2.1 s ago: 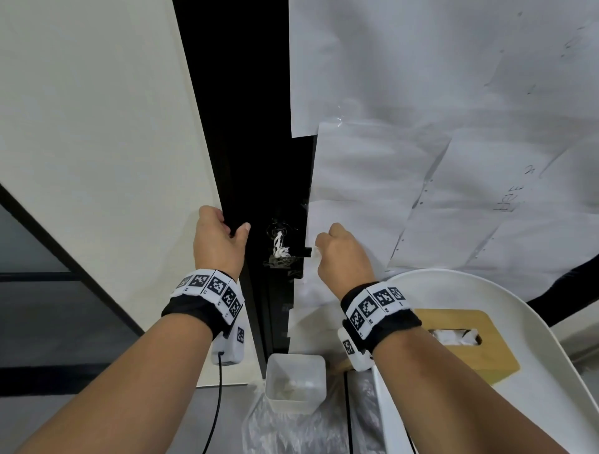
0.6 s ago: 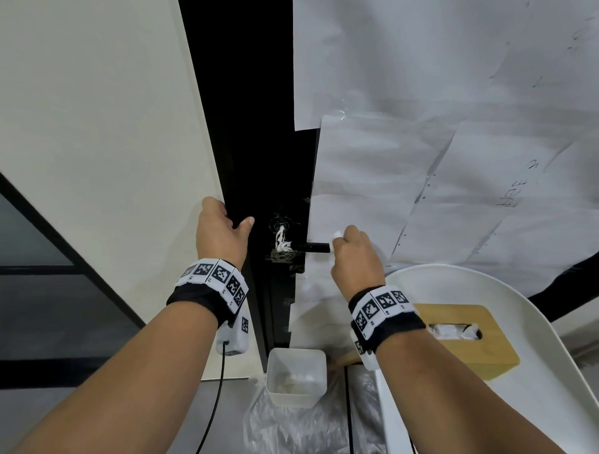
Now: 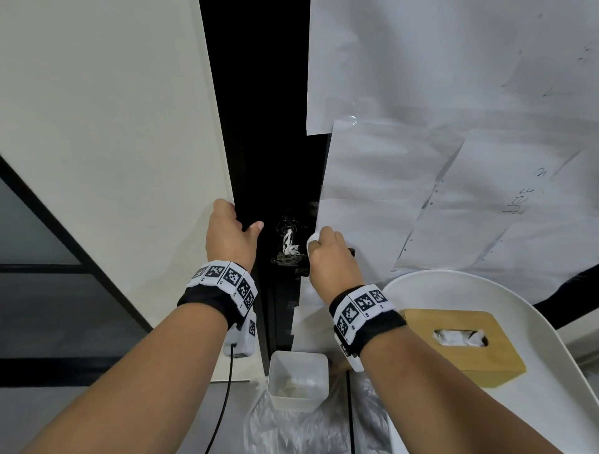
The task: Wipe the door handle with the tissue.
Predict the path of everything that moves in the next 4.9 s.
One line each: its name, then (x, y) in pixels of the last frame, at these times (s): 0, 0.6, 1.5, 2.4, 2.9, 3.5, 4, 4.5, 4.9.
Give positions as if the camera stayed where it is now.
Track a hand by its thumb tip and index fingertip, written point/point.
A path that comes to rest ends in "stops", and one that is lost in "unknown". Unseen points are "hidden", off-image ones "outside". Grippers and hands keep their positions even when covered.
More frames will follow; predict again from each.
white tissue: (313, 240) (301, 248) (300, 264) (290, 250) (296, 247) (296, 252) (295, 252) (284, 246) (300, 243)
left hand: (258, 221)/(237, 217) (258, 222)/(237, 219) (260, 223)/(235, 216) (282, 244)/(277, 245) (279, 244)/(286, 240) (288, 251)/(289, 247) (287, 250)/(289, 247) (278, 242)/(281, 240) (292, 240)/(290, 244)
right hand: (332, 264)/(319, 265) (323, 262)/(306, 253) (313, 267)/(299, 264) (306, 245)/(300, 241) (340, 263)/(323, 253) stops

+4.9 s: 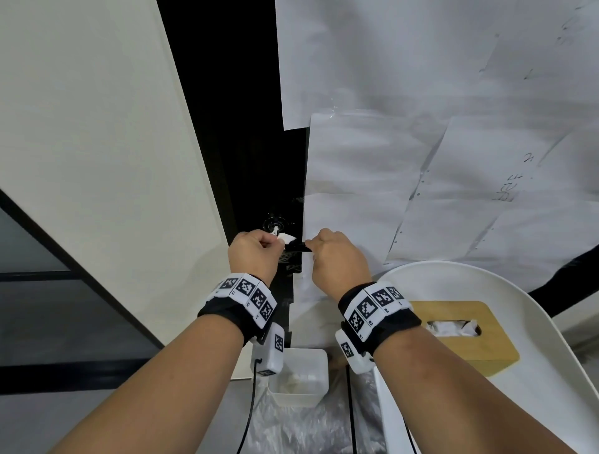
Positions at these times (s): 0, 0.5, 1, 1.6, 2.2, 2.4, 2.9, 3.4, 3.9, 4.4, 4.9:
white tissue: (285, 240) (273, 255) (276, 251) (287, 237) (282, 231) (272, 232) (284, 233) (283, 227) (283, 226) (269, 250) (266, 235)
left hand: (278, 237)/(276, 241) (263, 250)/(261, 252) (268, 248)/(266, 244) (279, 231)/(278, 235) (274, 226)/(270, 232) (262, 230)/(264, 228) (282, 225)/(274, 230) (275, 220)/(271, 236) (277, 224)/(273, 234) (261, 244)/(266, 246) (257, 231)/(260, 229)

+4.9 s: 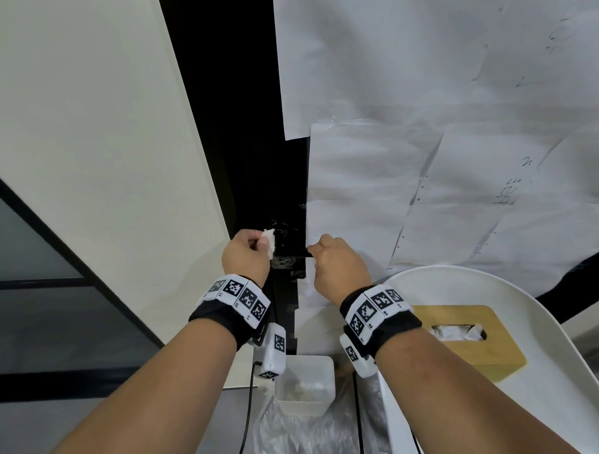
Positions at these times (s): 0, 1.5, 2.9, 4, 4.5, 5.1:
white tissue: (270, 242) (284, 230) (285, 230) (283, 242) (283, 245) (274, 239)
left hand: (261, 237)/(264, 235) (283, 232)/(281, 236) (279, 229)/(283, 229) (272, 239)/(282, 239) (271, 248)/(283, 248) (278, 241)/(279, 237)

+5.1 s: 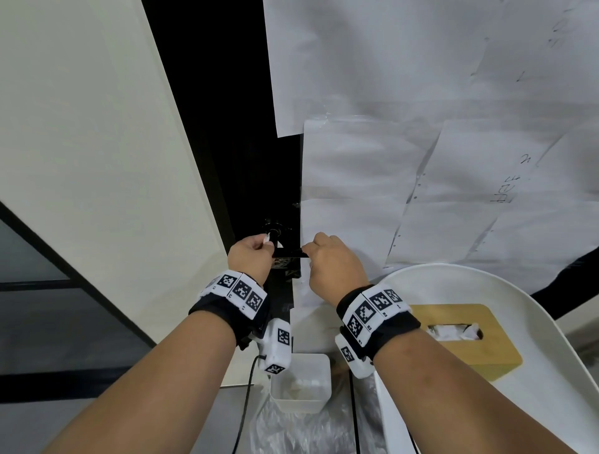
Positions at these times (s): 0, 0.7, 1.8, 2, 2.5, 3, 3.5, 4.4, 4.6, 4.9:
white tissue: (268, 240) hidden (292, 251) (286, 250) (317, 253) (312, 254) (338, 254) (306, 251) (294, 247) (310, 251)
left hand: (271, 241)/(273, 237) (276, 244)/(282, 241) (284, 249)/(275, 221) (270, 250)/(276, 227) (272, 249)/(275, 237) (273, 252)/(279, 243) stops
right hand: (318, 266)/(306, 255) (324, 264)/(307, 256) (302, 252)/(292, 242) (293, 254)/(292, 250) (336, 262)/(328, 259) (332, 263)/(321, 259) (336, 264)/(332, 261) (329, 258)/(323, 261) (304, 258)/(305, 263) (332, 261)/(325, 264)

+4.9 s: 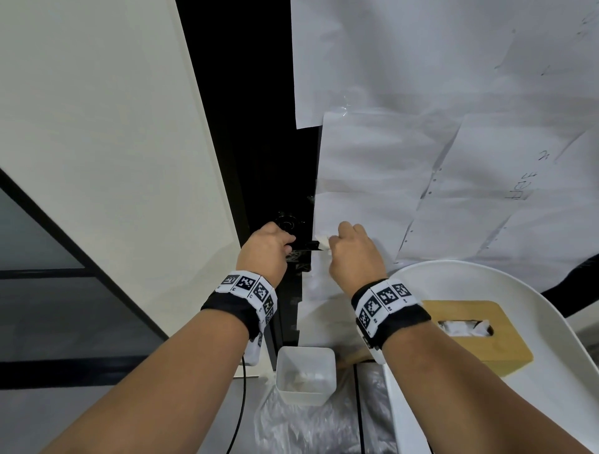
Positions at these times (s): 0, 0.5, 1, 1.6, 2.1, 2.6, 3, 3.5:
white tissue: (324, 244) (324, 243) (329, 248) (333, 257) (331, 300) (317, 331) (304, 351) hidden
left hand: (286, 244)/(293, 234) (311, 242)/(315, 225) (321, 243)/(321, 243) (322, 256)/(321, 255) (324, 300)/(323, 295) (310, 332)/(312, 326) (298, 355)/(299, 351) (287, 364)/(291, 347)
right hand: (346, 254)/(339, 257) (340, 250)/(333, 240) (342, 251)/(338, 246) (351, 259)/(339, 252) (347, 297)/(336, 291) (335, 331)/(323, 327) (318, 354)/(308, 351) (318, 361)/(310, 350)

